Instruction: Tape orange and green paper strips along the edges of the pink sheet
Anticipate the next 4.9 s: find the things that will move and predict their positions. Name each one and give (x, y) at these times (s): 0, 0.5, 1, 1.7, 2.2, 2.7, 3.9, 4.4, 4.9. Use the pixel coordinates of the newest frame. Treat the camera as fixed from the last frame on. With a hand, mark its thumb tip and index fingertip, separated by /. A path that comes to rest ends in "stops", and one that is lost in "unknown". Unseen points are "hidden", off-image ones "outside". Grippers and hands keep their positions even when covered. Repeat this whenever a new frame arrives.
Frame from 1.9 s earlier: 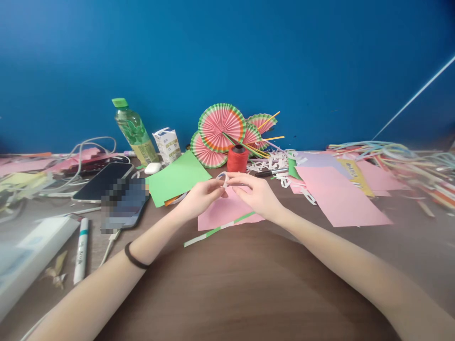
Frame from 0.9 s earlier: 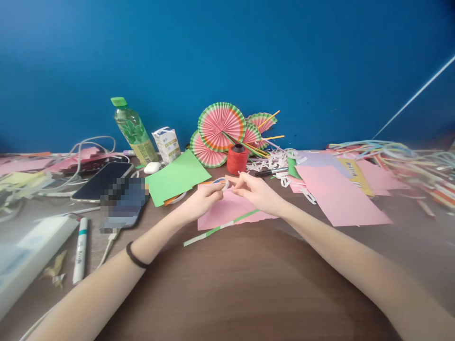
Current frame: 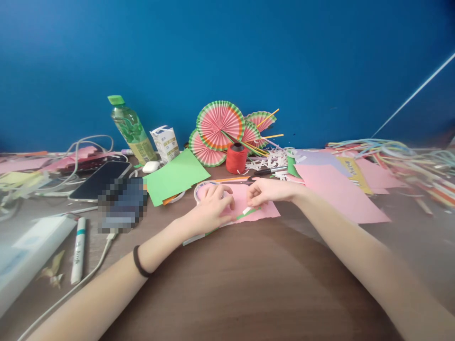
white double-sided tape roll: (207, 192) (208, 192) (208, 192) (208, 192) (208, 192) (208, 192) (222, 181) stops
green paper strip: (223, 224) (214, 232) stops
left hand: (234, 217)/(232, 209) (231, 223)/(231, 213) (231, 222)/(231, 214) (231, 222)/(241, 217) (231, 222)/(242, 214) (231, 223)/(241, 217) (226, 193)/(230, 183) (226, 188)/(232, 187) (226, 190)/(233, 189)
right hand: (249, 208)/(253, 208) (245, 211)/(246, 213) (245, 211)/(246, 212) (249, 209)/(249, 213) (244, 210)/(250, 210) (250, 208)/(255, 203) (238, 184)/(224, 179) (235, 186)/(226, 184) (233, 186)/(224, 186)

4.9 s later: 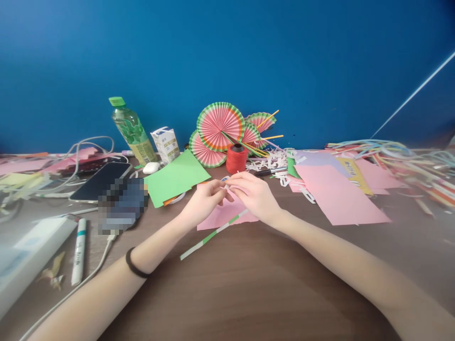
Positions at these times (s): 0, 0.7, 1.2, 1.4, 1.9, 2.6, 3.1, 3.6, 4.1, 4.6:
white double-sided tape roll: (222, 185) (222, 189) (209, 187) (207, 191) stops
green paper strip: (217, 231) (217, 231) (217, 230) (217, 230) (216, 232) (225, 243) (209, 242) (208, 241) (213, 241) (213, 242)
left hand: (227, 191)/(233, 190) (226, 192)/(231, 195) (222, 193)/(221, 194) (218, 195)/(220, 193) (239, 203)/(239, 210) (245, 208)/(245, 214) (230, 206)/(231, 208) stops
right hand: (234, 187)/(225, 186) (233, 192)/(230, 196) (257, 205)/(248, 197) (259, 206)/(250, 201) (243, 201)/(239, 191) (239, 206)/(234, 198) (239, 197)/(240, 198) (238, 200)/(235, 203) (240, 196)/(234, 197) (240, 197)/(231, 195)

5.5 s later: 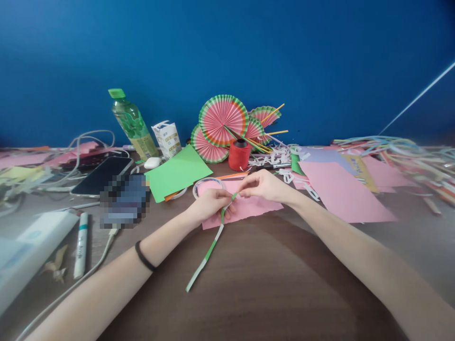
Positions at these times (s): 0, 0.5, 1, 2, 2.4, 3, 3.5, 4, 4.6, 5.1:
green paper strip: (215, 238) (216, 239) (213, 241) (210, 242) (205, 242) (205, 241) (200, 234) (202, 235) (195, 244) (195, 245)
left hand: (233, 202)/(236, 203) (232, 203)/(236, 204) (232, 204)/(238, 205) (234, 206)/(239, 207) (237, 203)/(236, 208) (237, 201)/(235, 205) (229, 193)/(232, 198) (231, 197)/(236, 197) stops

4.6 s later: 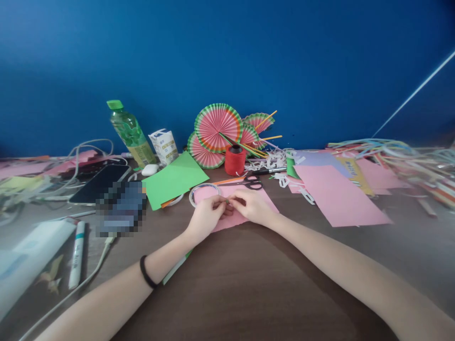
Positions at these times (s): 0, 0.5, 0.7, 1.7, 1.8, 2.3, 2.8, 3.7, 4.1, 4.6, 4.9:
green paper strip: (190, 252) (190, 252) (191, 250) (196, 245) (198, 242) (203, 240) (215, 215) (203, 242) (203, 241) (220, 213) (220, 213)
left hand: (226, 204)/(233, 203) (227, 205)/(233, 203) (228, 204)/(232, 204) (225, 197)/(225, 190) (224, 195)/(223, 189) (225, 194)/(222, 187) (226, 198)/(229, 201) (228, 205)/(236, 204) stops
right hand: (231, 201)/(228, 206) (232, 201)/(230, 206) (234, 198)/(231, 201) (281, 165)/(280, 161) (271, 168)/(268, 163) (235, 203)/(218, 191) (240, 192)/(233, 182) (232, 199)/(230, 202) (234, 198)/(230, 202) (254, 174)/(251, 175) (284, 161)/(280, 165)

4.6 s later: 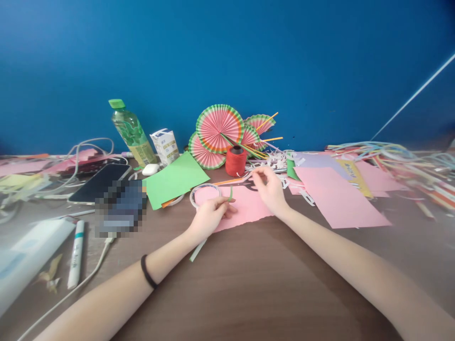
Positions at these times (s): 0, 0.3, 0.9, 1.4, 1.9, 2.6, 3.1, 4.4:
green paper strip: (221, 213) (221, 213) (219, 219) (227, 214) (233, 201) (230, 195) (230, 198) (236, 193)
left hand: (229, 204)/(236, 202) (229, 203)/(236, 201) (228, 199)/(233, 204) (232, 199)/(236, 204) (233, 205)/(234, 207) (231, 204)/(235, 205) (230, 205)/(235, 204) (228, 203)/(236, 191)
right hand: (255, 175)/(252, 176) (285, 162)/(281, 166) (263, 172)/(255, 168) (241, 200)/(223, 189) (247, 191)/(235, 174) (236, 200)/(232, 203) (237, 199)/(234, 204) (274, 170)/(266, 168)

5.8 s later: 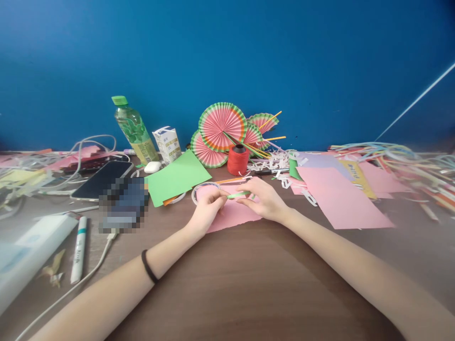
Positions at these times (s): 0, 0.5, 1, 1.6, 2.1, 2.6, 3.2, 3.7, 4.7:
green paper strip: (238, 194) (234, 196) (240, 193) (242, 187) (237, 194) (238, 193) (240, 196) (240, 198) (252, 184)
left hand: (227, 199)/(229, 202) (229, 197)/(231, 202) (231, 199)/(232, 203) (228, 191)/(224, 198) (234, 192)/(232, 200) (232, 193)/(233, 198) (233, 196)/(235, 203) (232, 198)/(234, 205) (222, 191)/(224, 197)
right hand: (238, 201)/(235, 194) (240, 196)/(240, 199) (244, 189)/(245, 182) (255, 176)/(253, 175) (239, 196)/(237, 201) (241, 195)/(236, 200) (243, 198)/(239, 204) (242, 199)/(237, 205) (250, 177)/(249, 183)

